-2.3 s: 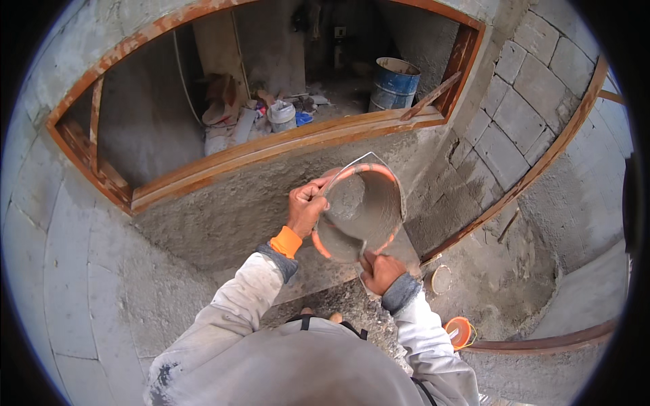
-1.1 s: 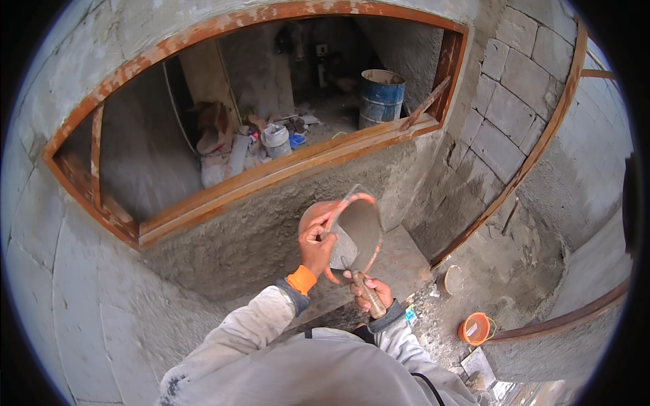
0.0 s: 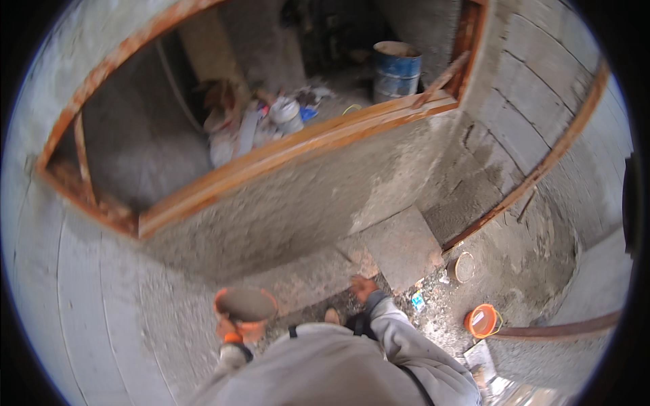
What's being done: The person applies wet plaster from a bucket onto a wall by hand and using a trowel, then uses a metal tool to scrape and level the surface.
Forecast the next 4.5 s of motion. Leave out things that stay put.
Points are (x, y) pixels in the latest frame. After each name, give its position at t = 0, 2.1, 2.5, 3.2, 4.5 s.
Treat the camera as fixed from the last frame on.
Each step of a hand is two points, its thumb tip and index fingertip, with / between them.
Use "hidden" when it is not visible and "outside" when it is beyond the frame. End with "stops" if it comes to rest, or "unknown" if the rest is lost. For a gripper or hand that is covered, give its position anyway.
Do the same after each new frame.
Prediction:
orange bucket with plaster residue: (246, 311) (535, 282) (494, 273) stops
metal trowel with wooden handle: (350, 264) outside outside (506, 323) (447, 244)
bucket filled with wet plaster: (461, 267) (461, 267) (461, 267) (461, 267) (447, 270)
left hand: (226, 313)/(229, 318) (520, 269)/(516, 263) (332, 317)/(330, 313) (413, 278)/(410, 274) (473, 392)/(470, 393)
right hand: (351, 288)/(352, 277) outside outside (490, 349)/(495, 346) (456, 259)/(456, 259)

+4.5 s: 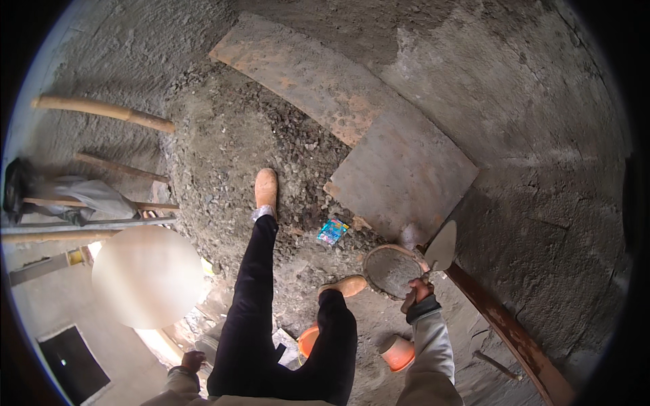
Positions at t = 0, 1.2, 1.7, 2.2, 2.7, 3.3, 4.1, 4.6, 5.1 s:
metal trowel with wooden handle: (437, 257) (389, 211) (420, 160) (377, 132) (382, 118) (350, 135) (356, 84) (350, 81) (342, 85)
bucket filled with wet plaster: (393, 271) (416, 192) (411, 192) stops
left hand: (203, 356)/(204, 353) (220, 66)/(228, 63) (244, 66)/(253, 62) (241, 49)/(251, 43) (221, 62)/(229, 56) (220, 62)/(230, 57) (209, 66)/(216, 62) (198, 70)/(204, 66) (192, 74)/(197, 71)
right hand: (413, 283)/(414, 283) (372, 223)/(369, 228) (399, 167)/(413, 170) (359, 153)/(373, 146) (362, 139)/(376, 132) (330, 155)/(341, 146) (344, 104)/(353, 96) (335, 102)/(346, 95) (332, 107)/(340, 99)

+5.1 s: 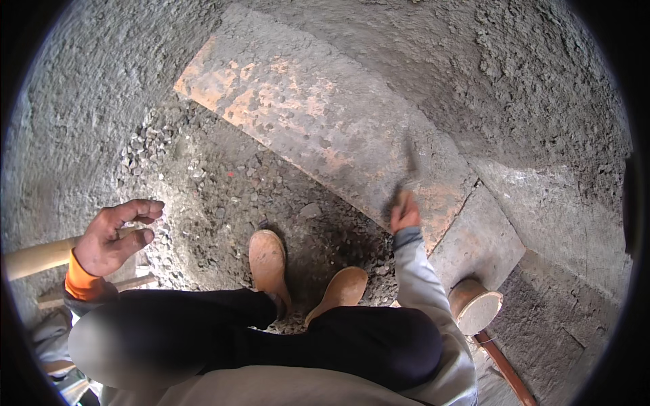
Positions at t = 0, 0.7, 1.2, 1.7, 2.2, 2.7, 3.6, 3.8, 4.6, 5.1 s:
metal trowel with wooden handle: (410, 167) (376, 176) (366, 132) (402, 153) (362, 159) (303, 194) (287, 157) (330, 118) (324, 91) (263, 88)
left hand: (150, 236)/(157, 211) (150, 241)/(160, 213) (143, 248)/(149, 222) (143, 244)/(150, 217) (145, 231)/(153, 204) (143, 235)/(150, 210) (140, 252)/(144, 226) (136, 258)/(139, 230) (135, 265)/(138, 238) (133, 262)/(138, 239)
right hand: (398, 207)/(407, 191) (377, 210)/(381, 187) (358, 167)/(365, 148) (380, 190)/(388, 173) (366, 191)/(360, 173) (330, 216)/(316, 199) (312, 171)/(299, 153) (334, 149)/(327, 130) (330, 127)/(324, 109) (279, 111)/(269, 98)

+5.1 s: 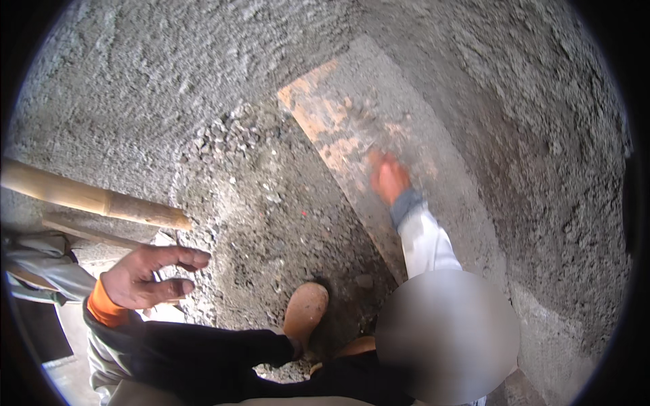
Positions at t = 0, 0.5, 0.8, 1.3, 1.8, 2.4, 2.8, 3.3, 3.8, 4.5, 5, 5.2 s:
metal trowel with wooden handle: (370, 142) (319, 159) (368, 79) (313, 120) (340, 192) (391, 131) (416, 195) (355, 191) (455, 305) (377, 302) (383, 298) (462, 300)
left hand: (191, 290)/(201, 263) (182, 298)/(192, 267) (180, 306)/(191, 275) (177, 315)/(184, 285) (190, 328)/(199, 292) (189, 342)/(202, 302) (190, 331)/(202, 292) (271, 287)/(301, 251) (298, 309)/(335, 278) (353, 309)/(377, 280) (352, 301)/(374, 273) (348, 294)/(370, 267)
right hand: (376, 173)/(372, 155) (345, 163)/(335, 149) (368, 104)/(371, 94) (344, 142)/(334, 133) (355, 220)/(349, 201) (381, 163)/(384, 145) (390, 226)/(399, 207) (372, 216)/(366, 195) (446, 330)/(457, 316) (384, 337)/(383, 319) (386, 333)/(391, 314) (440, 322)/(442, 312)

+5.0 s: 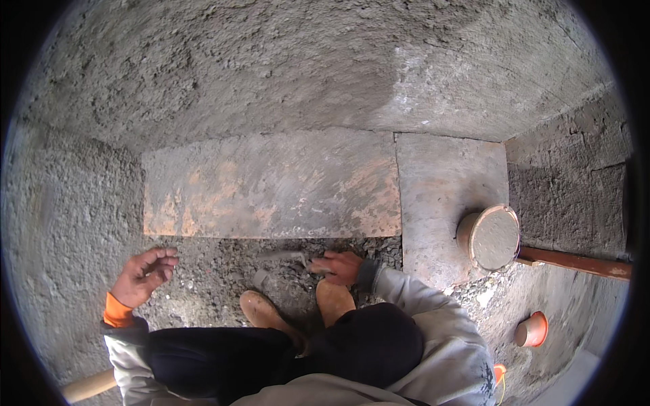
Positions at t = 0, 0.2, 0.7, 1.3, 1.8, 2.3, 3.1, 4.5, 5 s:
metal trowel with wooden handle: (291, 257) (352, 188) (411, 212) (416, 278) (498, 257) (485, 251) (485, 144) (544, 285) (383, 230)
left hand: (168, 274)/(174, 254) (168, 273)/(173, 254) (169, 260)/(176, 244) (176, 207)/(185, 194) (189, 203)/(195, 192) (192, 192)/(196, 173) (193, 206)/(198, 193) (184, 202)/(190, 191) (194, 194)/(201, 182)
right hand: (331, 272)/(315, 258) (360, 218)/(355, 212) (404, 226)/(394, 223) (407, 310)/(412, 304) (483, 269)/(489, 267) (474, 266)/(472, 260) (455, 190)/(471, 172) (546, 247)/(545, 256) (378, 257)/(390, 233)

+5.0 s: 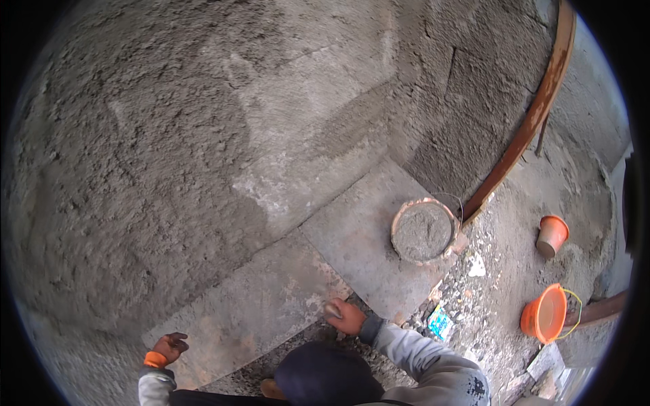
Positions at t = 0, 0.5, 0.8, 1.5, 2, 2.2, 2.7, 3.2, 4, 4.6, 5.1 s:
metal trowel with wooden handle: (317, 299) (433, 235) (420, 239) (485, 201) (398, 251) (437, 236) (420, 240) (456, 224) (418, 238) (459, 234) (342, 201)
left hand: (186, 348)/(187, 339) (182, 349)/(186, 340) (182, 352)/(184, 343) (183, 360)/(183, 352) (182, 360)/(182, 352) (183, 354)/(184, 346) (184, 348)/(184, 337) (177, 361)/(178, 352) (174, 356)/(179, 347) (175, 354)/(183, 354) (180, 361)/(181, 354)
right hand: (328, 319)/(325, 297) (430, 252)/(435, 248) (422, 262)/(418, 257) (452, 187)/(467, 190) (400, 272)/(403, 254) (428, 254)/(431, 251) (424, 264)/(420, 251) (430, 226)/(443, 222) (408, 245)/(405, 246) (449, 257)/(453, 238) (362, 249)/(359, 226)

